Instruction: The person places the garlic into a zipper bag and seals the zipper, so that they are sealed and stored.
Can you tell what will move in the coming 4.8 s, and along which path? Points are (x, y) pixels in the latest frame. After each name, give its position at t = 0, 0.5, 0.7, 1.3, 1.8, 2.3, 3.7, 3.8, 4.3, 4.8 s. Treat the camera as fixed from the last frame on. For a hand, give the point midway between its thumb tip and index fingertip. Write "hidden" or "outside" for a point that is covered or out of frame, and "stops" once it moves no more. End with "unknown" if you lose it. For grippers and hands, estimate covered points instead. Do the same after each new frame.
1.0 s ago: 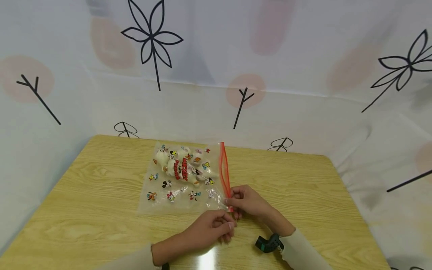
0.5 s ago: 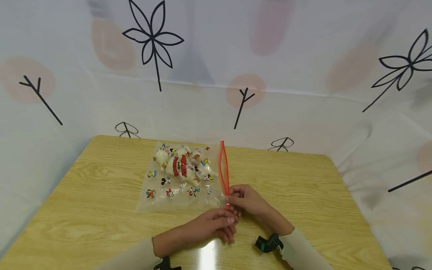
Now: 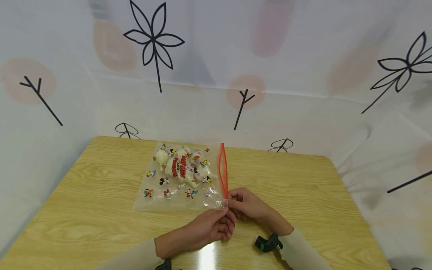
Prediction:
right hand: (233, 208) (235, 210) (235, 209) (236, 201) (234, 192) (234, 183) (238, 153) (238, 152) (238, 151) (235, 163)

